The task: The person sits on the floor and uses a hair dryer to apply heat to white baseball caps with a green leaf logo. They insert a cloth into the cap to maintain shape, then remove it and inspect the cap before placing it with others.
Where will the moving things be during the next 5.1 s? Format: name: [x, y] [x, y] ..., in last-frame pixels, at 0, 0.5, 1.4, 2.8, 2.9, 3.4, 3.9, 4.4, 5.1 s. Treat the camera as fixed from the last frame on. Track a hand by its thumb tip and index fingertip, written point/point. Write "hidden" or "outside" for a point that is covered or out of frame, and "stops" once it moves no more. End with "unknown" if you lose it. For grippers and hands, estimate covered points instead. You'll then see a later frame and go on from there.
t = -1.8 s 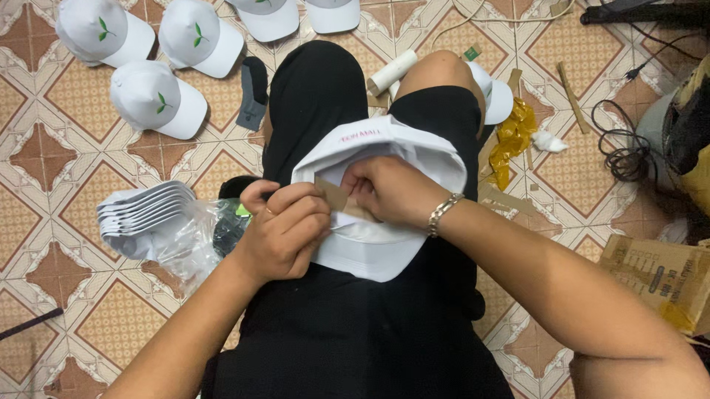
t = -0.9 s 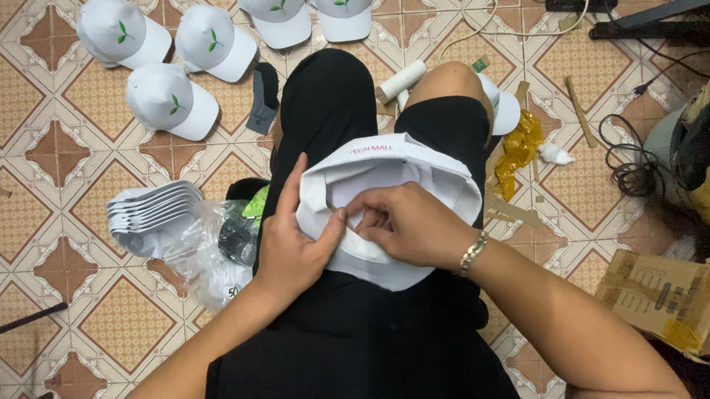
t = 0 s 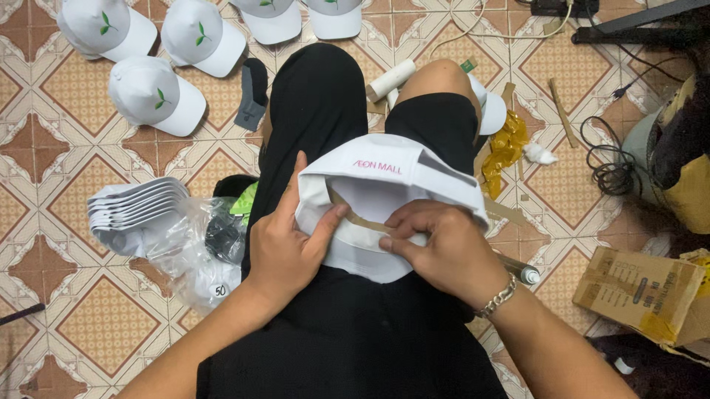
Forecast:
white cap with green leaf logo: [386, 205] [390, 211] [380, 192] [310, 159] [313, 158] [370, 174] [371, 173] [377, 175] [398, 176]
brown cardboard strip: [364, 221] [357, 224] [388, 222] [313, 189] [315, 185] [350, 202] [360, 196] [364, 198] [380, 201]
gold spray can: [516, 268] [516, 268] [516, 268] [527, 313] [663, 311] [414, 290] [425, 266] [408, 281] [476, 333]
left hand: [342, 207]/[303, 151] [340, 203]/[312, 159] [343, 184]/[326, 165] [248, 158]/[237, 149] [248, 159]/[235, 155] [304, 174]/[274, 114] [316, 171]/[292, 110] [319, 170]/[295, 108] [335, 177]/[317, 115]
right hand: [384, 247]/[391, 244] [385, 246]/[387, 244] [500, 257]/[543, 266] [540, 274]/[531, 235] [648, 253]/[648, 235] [384, 232]/[399, 166] [398, 207]/[415, 145] [395, 245]/[400, 189] [427, 256]/[460, 220]

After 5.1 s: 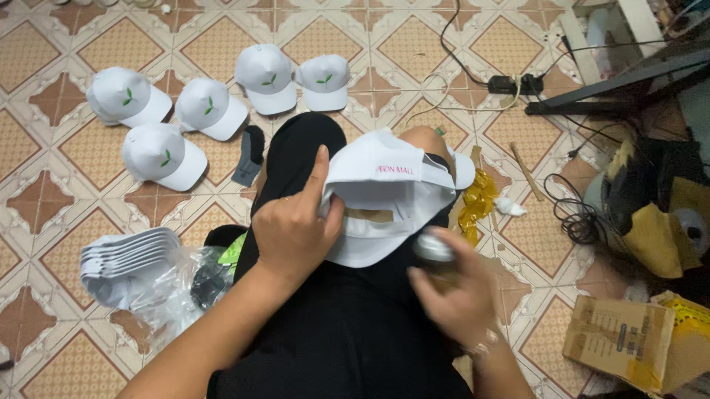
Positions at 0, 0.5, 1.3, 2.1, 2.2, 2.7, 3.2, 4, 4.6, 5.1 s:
white cap with green leaf logo: [383, 194] [379, 194] [342, 231] [340, 226] [340, 226] [373, 218] [374, 279] [356, 272] [363, 289] [380, 299]
gold spray can: [442, 272] [452, 247] [496, 327] [532, 339] [533, 347] stops
left hand: [334, 198]/[321, 147] [333, 196]/[321, 144] [341, 255]/[366, 263] [341, 261]/[363, 258] [336, 262]/[366, 260] [411, 306]/[422, 284] [311, 210]/[317, 205] [300, 219]/[352, 224] [289, 228]/[341, 232] [316, 243]/[349, 243]
right hand: [415, 275]/[438, 237] [433, 243]/[453, 206] [496, 283]/[532, 294] [492, 305]/[543, 327] [476, 288]/[503, 285] [412, 251]/[386, 234] [416, 250]/[388, 225] [450, 197]/[408, 177] [458, 242]/[410, 226] [405, 316]/[420, 261]

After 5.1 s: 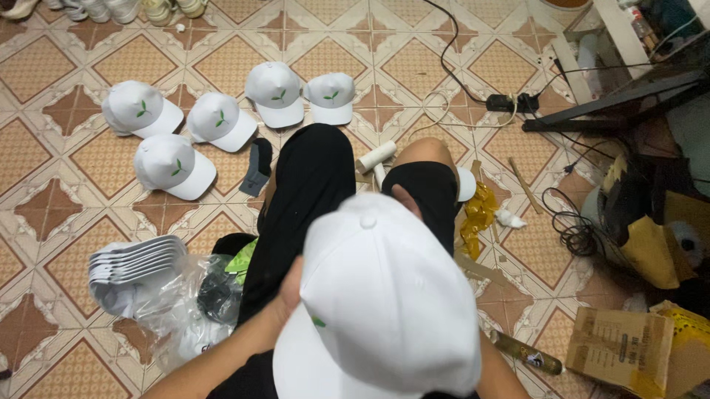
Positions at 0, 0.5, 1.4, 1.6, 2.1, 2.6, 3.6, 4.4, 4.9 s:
white cap with green leaf logo: [379, 305] [397, 307] [357, 230] [359, 230] [349, 231] [343, 234] [344, 237] [353, 248] [352, 242]
left hand: [316, 250]/[348, 250] [354, 268]/[370, 262] [322, 216]/[324, 180] [309, 232]/[327, 212] [304, 230]/[316, 215] [299, 246]/[311, 220] [309, 212]/[303, 182] [368, 219]/[380, 207] [336, 215]/[353, 185]
right hand: [404, 322]/[419, 267] [424, 255]/[436, 228] [413, 233]/[409, 217] [420, 232]/[411, 214] [395, 231]/[390, 210] [378, 262]/[377, 236] [381, 246]/[410, 213] [380, 244]/[406, 209] [380, 237]/[406, 206]

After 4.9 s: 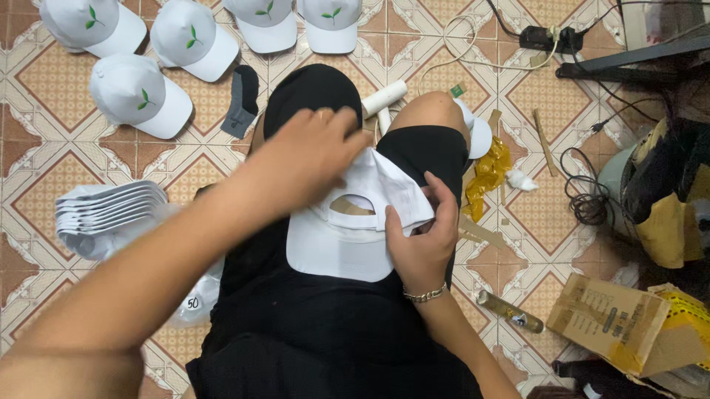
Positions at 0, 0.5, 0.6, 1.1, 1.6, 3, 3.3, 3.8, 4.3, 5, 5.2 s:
white cap with green leaf logo: [355, 216] [348, 217] [345, 218] [351, 224] [348, 219] [333, 196] [347, 197] [340, 176] [324, 191] [395, 113] [378, 47]
left hand: [337, 182]/[362, 144] [351, 256]/[350, 221] [350, 256]/[351, 221] [337, 194]/[348, 183] [345, 153]/[342, 144] [245, 224]/[302, 172] [273, 202]/[318, 177] [277, 195]/[315, 162] [243, 137]/[297, 125] [321, 86]/[335, 87] [330, 33]/[335, 49]
right hand: [390, 210]/[428, 176] [382, 206]/[409, 165] [377, 183]/[399, 157] [376, 171]/[390, 164] [360, 177]/[379, 156] [454, 191]/[381, 160] [441, 172]/[387, 143] [415, 176]/[369, 153] [397, 175]/[356, 161] [466, 140]/[450, 118] [445, 87]/[430, 70]

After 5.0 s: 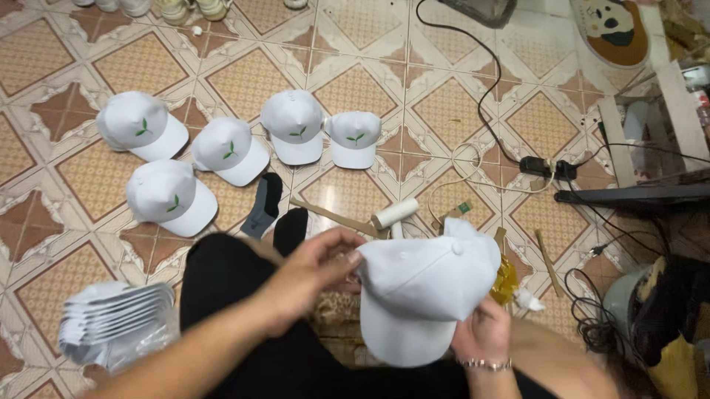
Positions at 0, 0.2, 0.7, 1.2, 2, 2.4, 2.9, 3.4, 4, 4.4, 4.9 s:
white cap with green leaf logo: [424, 294] [405, 228] [412, 175] [411, 159] [411, 134] stops
white cap with green leaf logo: [466, 229] [466, 229] [466, 229] [466, 229] [466, 229] [466, 229] [471, 228] [445, 214] [405, 258] [399, 204] [362, 123]
giraffe-print cloth: [338, 308] [338, 308] [338, 308] [338, 308] [338, 308] [338, 308] [338, 308] [338, 308] [338, 308] [338, 308] [330, 264]
left hand: [356, 255]/[366, 249] [361, 193]/[362, 201] [344, 154]/[345, 149] [360, 153]/[353, 112] [267, 218]/[263, 223] [271, 219]/[254, 226] [299, 242]/[279, 228] [418, 232]/[409, 224] [360, 284]/[384, 267] [333, 225]/[346, 207] [327, 150]/[332, 134]
right hand: [475, 287]/[458, 260] [452, 229]/[438, 209] [442, 182]/[431, 175] [436, 163]/[428, 159] [501, 176]/[498, 170] [466, 248]/[475, 241] [475, 232]/[483, 213] [483, 228]/[494, 208] [436, 253]/[429, 239] [444, 245]/[468, 225] [338, 301]/[346, 251]

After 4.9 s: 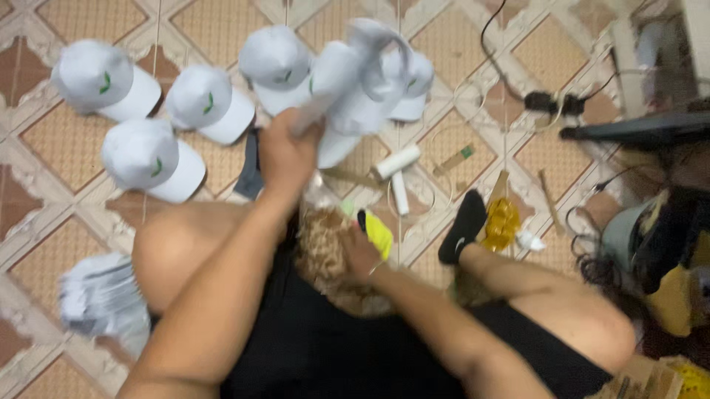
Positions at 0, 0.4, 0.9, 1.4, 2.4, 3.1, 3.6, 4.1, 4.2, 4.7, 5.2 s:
white cap with green leaf logo: [355, 86] [410, 71] [346, 47] [367, 69] outside outside outside [261, 208] [251, 155] [300, 144] [344, 230]
giraffe-print cloth: [324, 244] [327, 247] [368, 190] [381, 208] [381, 208] [381, 208] [381, 208] [381, 208] [381, 208] [374, 211] [473, 269]
watermelon plush toy: [349, 211] [349, 211] [349, 211] [318, 242] outside outside outside [318, 180] [296, 128] [329, 135] [381, 218]
left hand: [315, 129]/[319, 108] [379, 152]/[389, 138] [317, 109]/[316, 77] [318, 101]/[312, 92] [342, 374]/[349, 348] [307, 393]/[309, 365] [324, 392]/[328, 372] [211, 212]/[200, 194] [208, 144]/[202, 136] [276, 133]/[276, 126] [315, 196]/[312, 184]
right hand: [337, 284]/[340, 229] [326, 238]/[338, 215] [380, 204]/[420, 193] [332, 264]/[322, 224] outside/[450, 397] outside outside [462, 174]/[470, 173] [431, 174]/[438, 174] [369, 214]/[368, 203] [520, 253]/[512, 234]

